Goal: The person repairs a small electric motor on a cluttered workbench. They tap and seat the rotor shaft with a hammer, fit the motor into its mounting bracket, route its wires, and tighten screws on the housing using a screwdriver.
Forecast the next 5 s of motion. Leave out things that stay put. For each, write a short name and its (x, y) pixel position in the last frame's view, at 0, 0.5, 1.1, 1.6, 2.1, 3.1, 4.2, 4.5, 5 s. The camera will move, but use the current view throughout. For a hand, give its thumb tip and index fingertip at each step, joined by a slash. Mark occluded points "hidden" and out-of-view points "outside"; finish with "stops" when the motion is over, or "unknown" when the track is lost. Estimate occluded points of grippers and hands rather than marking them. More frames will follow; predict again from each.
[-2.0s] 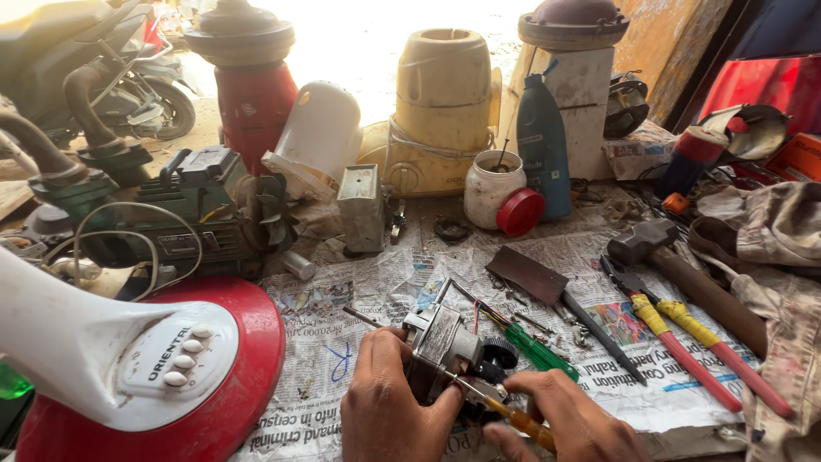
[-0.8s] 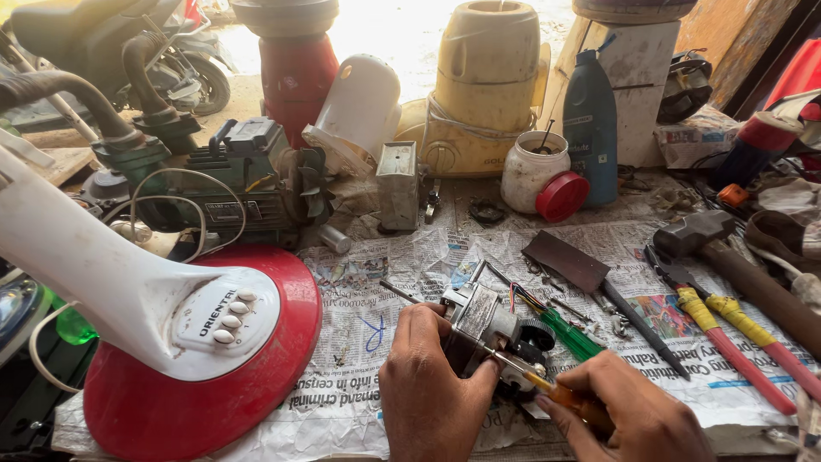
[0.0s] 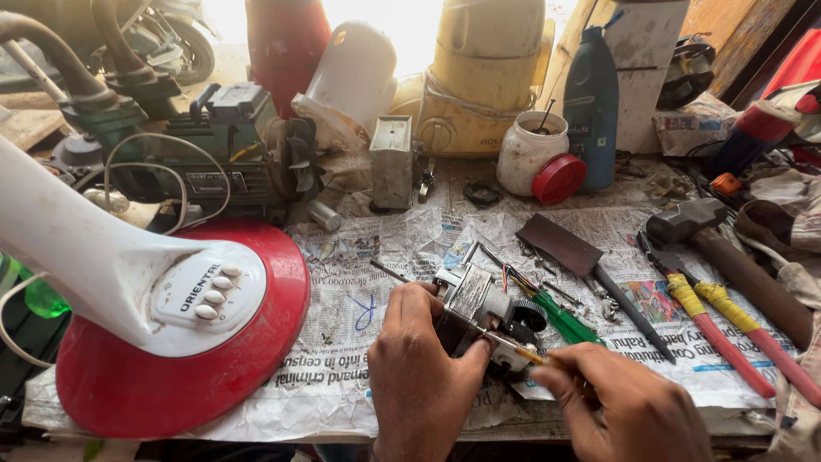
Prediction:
right hand: (542, 378)/(556, 370) (543, 373)/(554, 360) (538, 371)/(552, 358) (534, 366)/(550, 355) (531, 372)/(551, 362) (519, 379)/(547, 361) (521, 373)/(545, 362) (522, 372)/(544, 357) (521, 364)/(544, 358)

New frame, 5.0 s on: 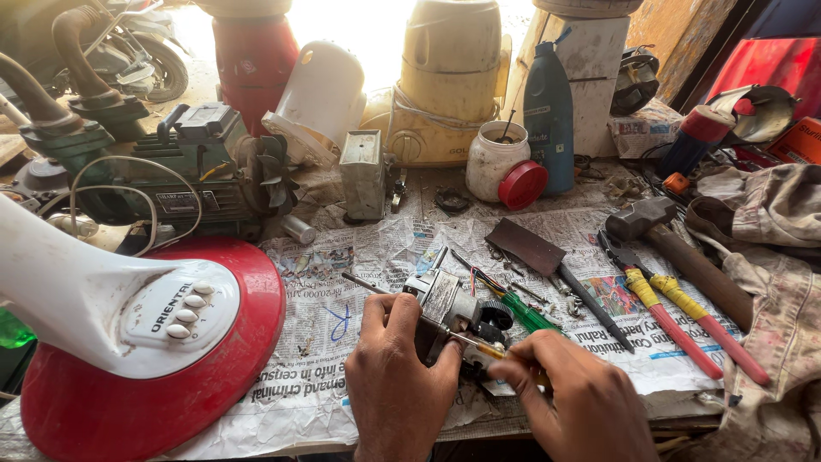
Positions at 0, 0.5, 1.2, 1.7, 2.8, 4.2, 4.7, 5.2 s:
amber-handled screwdriver: (502, 355) (510, 356) (503, 362) (499, 363) (499, 357) (486, 359) (469, 346) (466, 350)
right hand: (496, 364)/(519, 357) (503, 372)/(525, 344) (495, 372)/(511, 351) (496, 378)/(510, 355) (500, 366)/(513, 349) (489, 378)/(484, 350) (488, 372)/(477, 342) (476, 366)/(469, 340)

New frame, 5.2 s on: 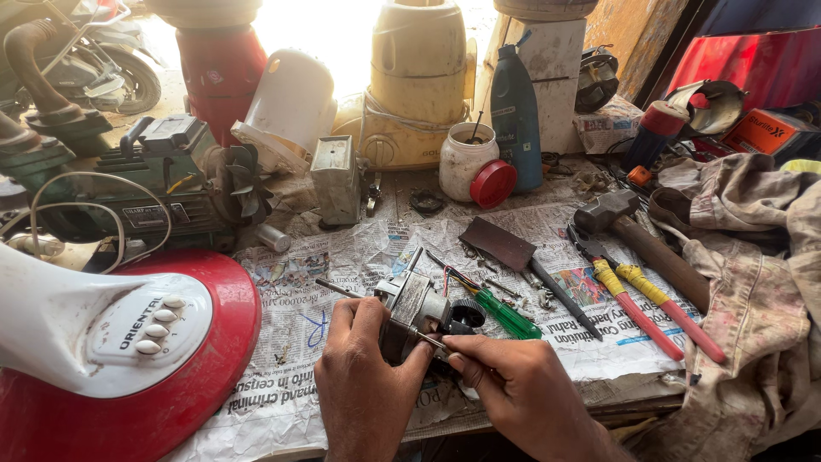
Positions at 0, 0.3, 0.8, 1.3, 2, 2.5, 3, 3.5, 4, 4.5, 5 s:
small metal fan motor: (414, 313) (414, 313) (413, 312) (412, 312) (411, 314) (415, 313) (414, 313) (415, 312) (418, 313) (419, 314) (444, 337)
amber-handled screwdriver: (445, 348) (464, 359) (441, 344) (446, 343) (442, 339) (433, 341) (435, 345) (432, 341) (462, 349) (450, 356) (528, 281)
left hand: (424, 342)/(386, 314) (428, 345)/(388, 312) (423, 338)/(385, 316) (427, 339)/(382, 307) (440, 335)/(377, 291) (439, 351)/(381, 267) (424, 349)/(379, 272) (434, 345)/(381, 271) (432, 344)/(381, 270) (433, 342)/(384, 263) (483, 313)/(383, 222)
right hand: (456, 363)/(447, 339) (467, 371)/(467, 352) (458, 369)/(446, 335) (464, 367)/(452, 335) (464, 365)/(450, 333) (464, 371)/(439, 332) (453, 375)/(434, 334) (460, 379)/(438, 331) (476, 375)/(433, 336) (458, 374)/(438, 334) (518, 289)/(527, 279)

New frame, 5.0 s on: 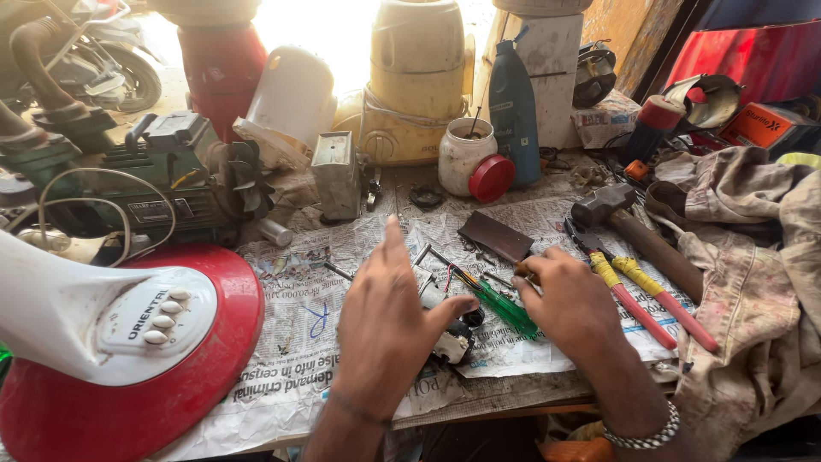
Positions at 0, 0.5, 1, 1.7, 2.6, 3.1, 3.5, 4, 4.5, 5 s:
small metal fan motor: (443, 329) (444, 333) (412, 327) (393, 310) (400, 324) (399, 323) (396, 330) stops
amber-handled screwdriver: (526, 275) (511, 273) (534, 266) (548, 260) (461, 312) (457, 306) (457, 308) (453, 305) (458, 326) (474, 341)
left hand: (482, 305)/(383, 216) (469, 337)/(392, 237) (430, 363)/(401, 265) (410, 344)/(372, 272) (417, 362)/(407, 267) (407, 362)/(415, 267) (406, 371)/(422, 291) (406, 374)/(422, 317) (405, 369)/(429, 309) (406, 371)/(431, 303)
right hand: (517, 283)/(525, 272) (511, 285)/(518, 275) (526, 269)/(526, 253) (534, 262)/(534, 246) (452, 319)/(442, 294) (450, 316)/(440, 294) (438, 326)/(437, 312) (428, 320)/(450, 322) (443, 338)/(430, 319) (443, 360)/(430, 317)

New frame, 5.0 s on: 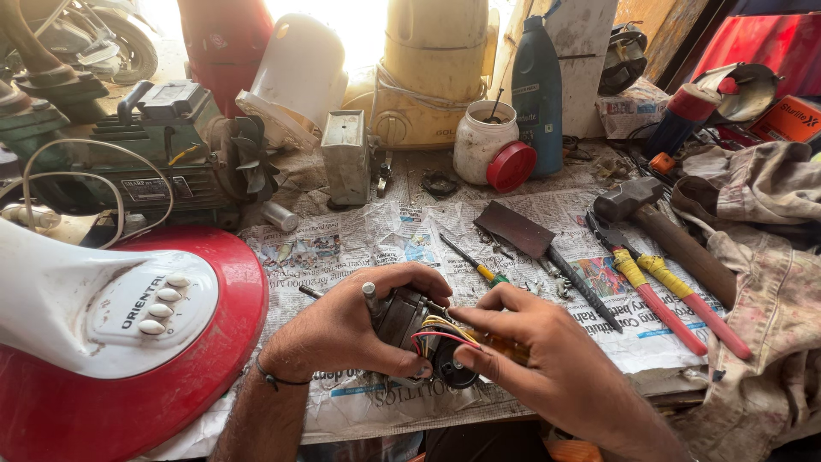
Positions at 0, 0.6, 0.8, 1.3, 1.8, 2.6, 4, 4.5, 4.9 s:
amber-handled screwdriver: (490, 339) (504, 335) (509, 327) (502, 323) (499, 322) (480, 313) (475, 315) (489, 317) (509, 316)
left hand: (418, 368)/(445, 297) (413, 370)/(446, 307) (419, 371)/(448, 300) (423, 358)/(430, 233) (423, 358)/(430, 234) (420, 360)/(433, 237) (422, 362)/(436, 239) (425, 362)/(433, 235) (437, 358)/(381, 313)
right hand: (457, 358)/(443, 312) (483, 354)/(462, 303) (500, 341)/(484, 305) (496, 339)/(481, 307) (495, 340)/(477, 304) (486, 315)/(481, 294) (482, 321)/(475, 289) (486, 323)/(488, 305) (488, 315)/(491, 305)

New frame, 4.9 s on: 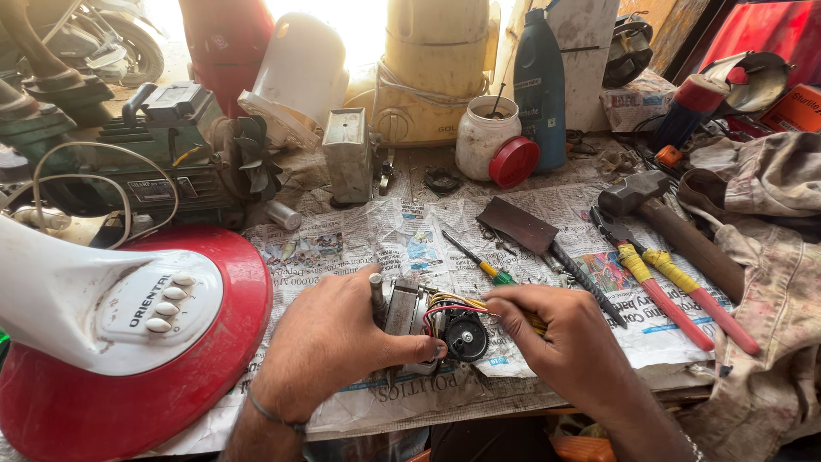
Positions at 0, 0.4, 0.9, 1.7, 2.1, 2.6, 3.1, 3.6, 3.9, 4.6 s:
amber-handled screwdriver: (513, 312) (497, 308) (502, 315) (502, 323) (504, 322) (505, 318) (489, 314) stops
left hand: (439, 354)/(384, 310) (440, 354)/(371, 291) (437, 354)/(398, 288) (426, 353)/(399, 280) stops
right hand: (491, 312)/(495, 302) (497, 312)/(497, 304) (493, 319)/(495, 304) (492, 330)/(499, 309) (491, 332)/(498, 307) (497, 324)/(505, 310) (498, 316)/(503, 313) (491, 325)/(498, 309) stops

